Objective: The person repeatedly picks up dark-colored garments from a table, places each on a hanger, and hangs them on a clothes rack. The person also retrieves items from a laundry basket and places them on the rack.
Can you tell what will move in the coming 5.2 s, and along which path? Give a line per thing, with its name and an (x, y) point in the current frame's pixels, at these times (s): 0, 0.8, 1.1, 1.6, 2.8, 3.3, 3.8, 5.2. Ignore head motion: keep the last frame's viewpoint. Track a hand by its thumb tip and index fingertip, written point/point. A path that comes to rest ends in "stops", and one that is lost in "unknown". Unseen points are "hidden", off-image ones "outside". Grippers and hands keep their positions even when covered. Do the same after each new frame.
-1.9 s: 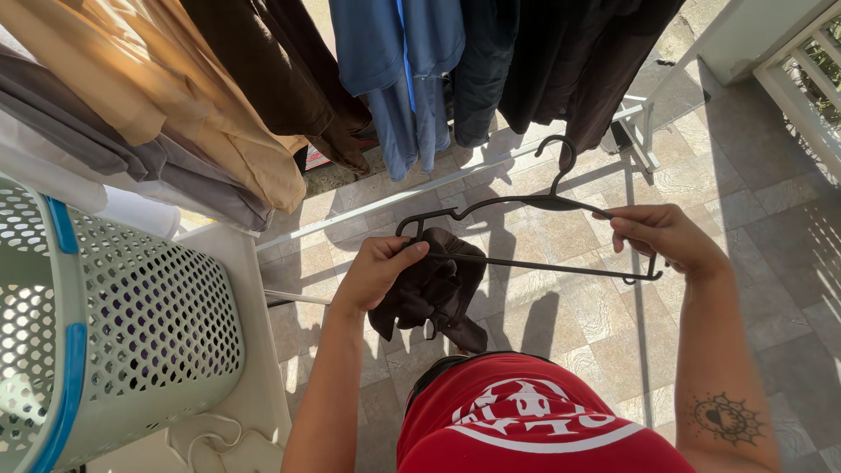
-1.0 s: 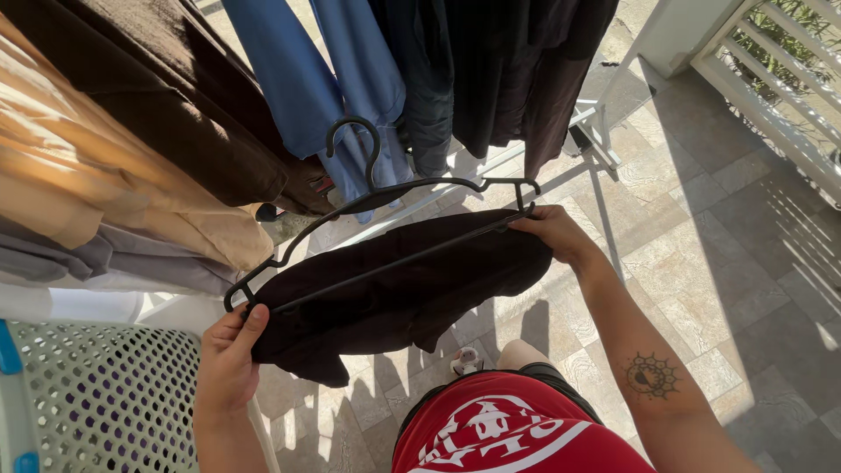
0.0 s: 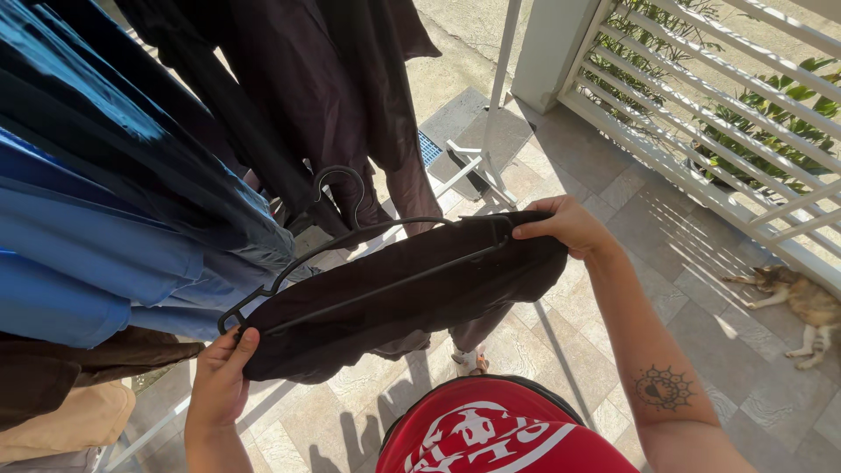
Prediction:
black plastic hanger: (368, 256) (406, 205) (457, 164) (484, 59) outside hidden hidden hidden
dark brown shorts: (401, 300) (420, 273) (461, 242) (518, 204) (433, 153) stops
left hand: (249, 332)/(262, 323) (298, 277)/(310, 272) (353, 188)/(353, 181) (430, 148)/(418, 151) (416, 165)/(397, 150) (354, 327)/(327, 328) outside outside
right hand: (520, 234)/(518, 225) (525, 201)/(509, 192) (545, 163)/(544, 170) (570, 94)/(573, 119) outside (317, 342)/(300, 337) outside outside

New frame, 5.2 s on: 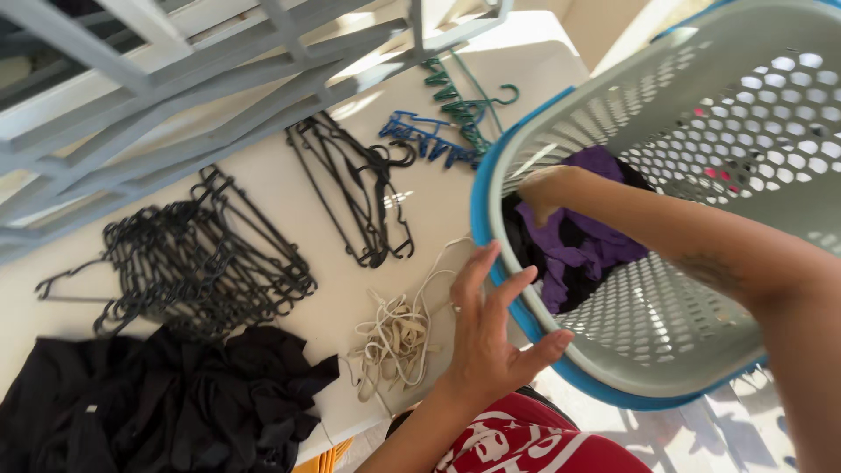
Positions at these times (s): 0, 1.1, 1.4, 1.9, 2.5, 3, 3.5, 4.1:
dark brown pants: (138, 407) (138, 407) (151, 438) (197, 425) (356, 394) outside outside outside
left hand: (565, 332)/(524, 270) outside outside outside outside outside outside outside
right hand: (543, 227)/(547, 208) (254, 444)/(220, 417) (248, 458)/(222, 413) outside/(122, 435) outside/(247, 404) outside outside outside

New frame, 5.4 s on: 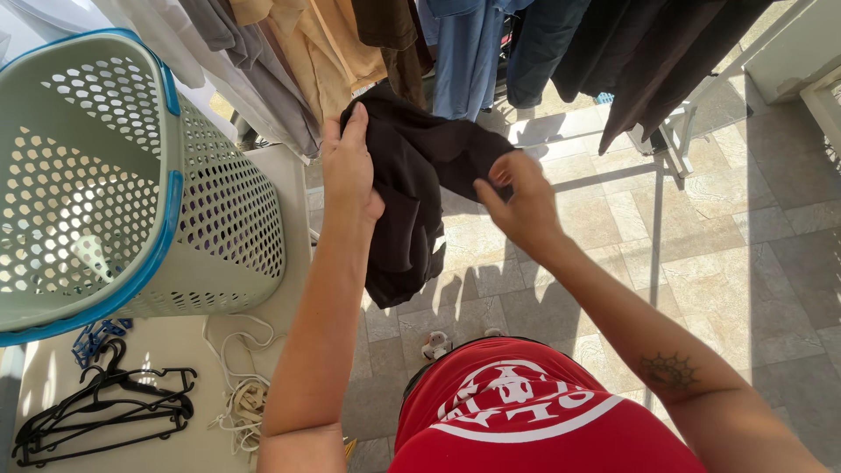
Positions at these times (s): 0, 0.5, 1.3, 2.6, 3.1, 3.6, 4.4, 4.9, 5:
dark brown pants: (414, 184) (452, 176) (487, 263) (536, 201) (498, 226) (489, 251) (364, 420) (346, 446) (345, 445)
black plastic hanger: (112, 398) (112, 398) (112, 398) (112, 398) (112, 398) (112, 398) (112, 398) outside outside
left hand: (357, 106)/(363, 111) (493, 140)/(472, 103) (468, 253)/(465, 241) (401, 261)/(402, 245) (346, 230)/(351, 215) (354, 257)/(372, 245) (357, 395)/(372, 383) (335, 424)/(346, 411) (336, 424)/(343, 412)
right hand: (478, 183)/(495, 175) (484, 202)/(468, 202) (527, 252)/(545, 246) (691, 87)/(687, 73) (636, 161)/(632, 154) (595, 173)/(596, 173) (243, 451)/(245, 436) (172, 442)/(185, 428) (155, 446)/(165, 438)

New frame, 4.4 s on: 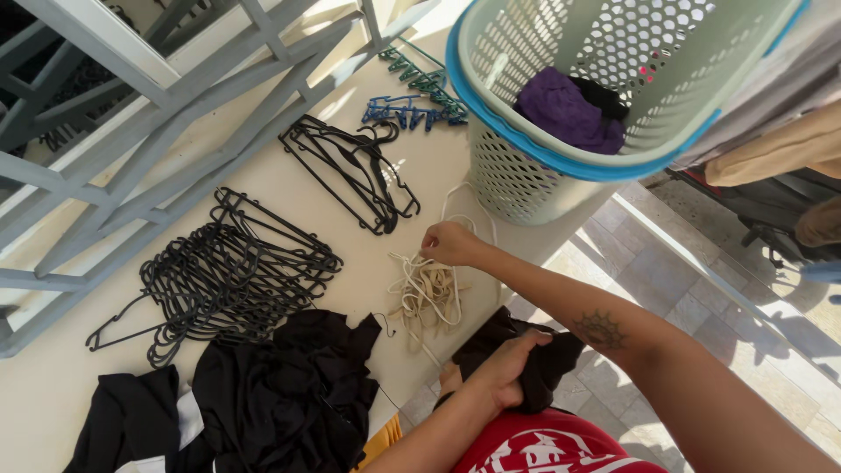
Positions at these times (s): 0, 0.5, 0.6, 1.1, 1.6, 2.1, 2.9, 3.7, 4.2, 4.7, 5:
dark brown pants: (526, 355) (478, 344) (481, 343) (521, 328) (683, 409) outside outside outside outside outside outside
black plastic hanger: (357, 171) (348, 156) (350, 150) (622, 280) outside outside outside outside outside outside outside
left hand: (547, 337)/(562, 344) (489, 322)/(502, 324) (492, 324)/(503, 324) (541, 320)/(551, 316) (703, 388)/(716, 387) outside outside outside outside outside outside
right hand: (420, 254)/(425, 247) (369, 184)/(380, 185) (370, 176)/(375, 178) (711, 345)/(695, 323) outside outside outside outside outside outside outside

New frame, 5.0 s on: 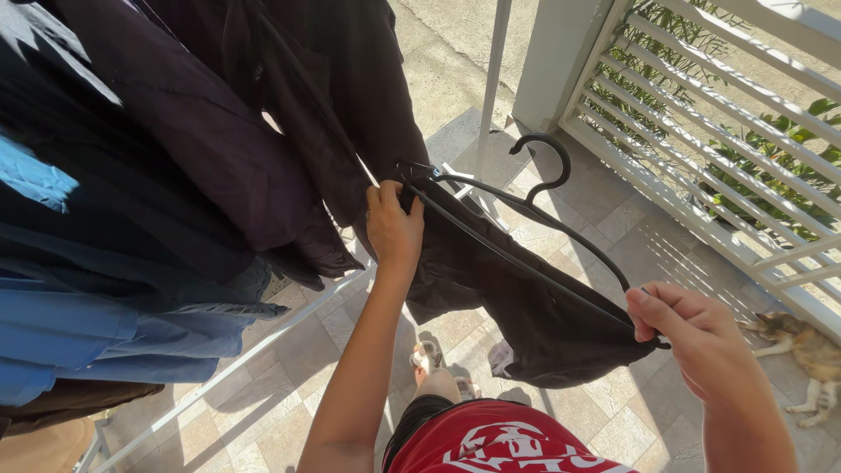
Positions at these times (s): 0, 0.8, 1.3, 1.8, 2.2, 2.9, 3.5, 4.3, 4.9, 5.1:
dark brown pants: (519, 296) (573, 103) (454, 11) (431, 177) stops
black plastic hanger: (526, 236) outside outside hidden hidden hidden hidden hidden hidden hidden
left hand: (418, 196)/(399, 189) (527, 103)/(473, 58) (494, 130)/(449, 103) (477, 273)/(460, 256) (415, 358)/(391, 352) outside outside outside outside outside
right hand: (641, 295)/(632, 315) outside outside (465, 123)/(491, 76) (451, 399)/(447, 387) outside outside outside outside outside

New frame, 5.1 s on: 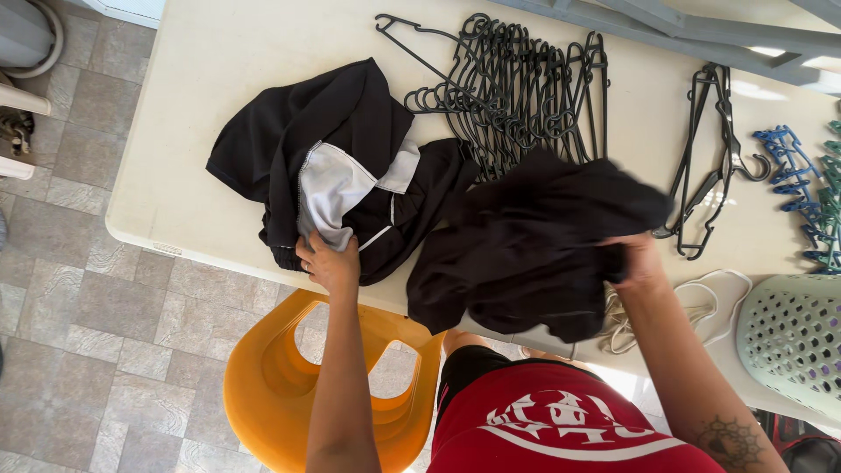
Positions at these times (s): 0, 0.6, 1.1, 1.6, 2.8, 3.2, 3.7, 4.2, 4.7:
black crumpled garment: (539, 250) (490, 243) (514, 264) (514, 264) hidden hidden hidden hidden hidden
black shorts with white lining: (322, 171) (316, 181) (305, 124) outside outside outside outside outside outside
left hand: (355, 238)/(309, 228) (338, 239)/(285, 270) (352, 217)/(340, 181) outside outside outside outside outside outside
right hand: (604, 240)/(599, 200) (510, 278)/(511, 251) (484, 294)/(541, 208) outside outside outside outside outside outside

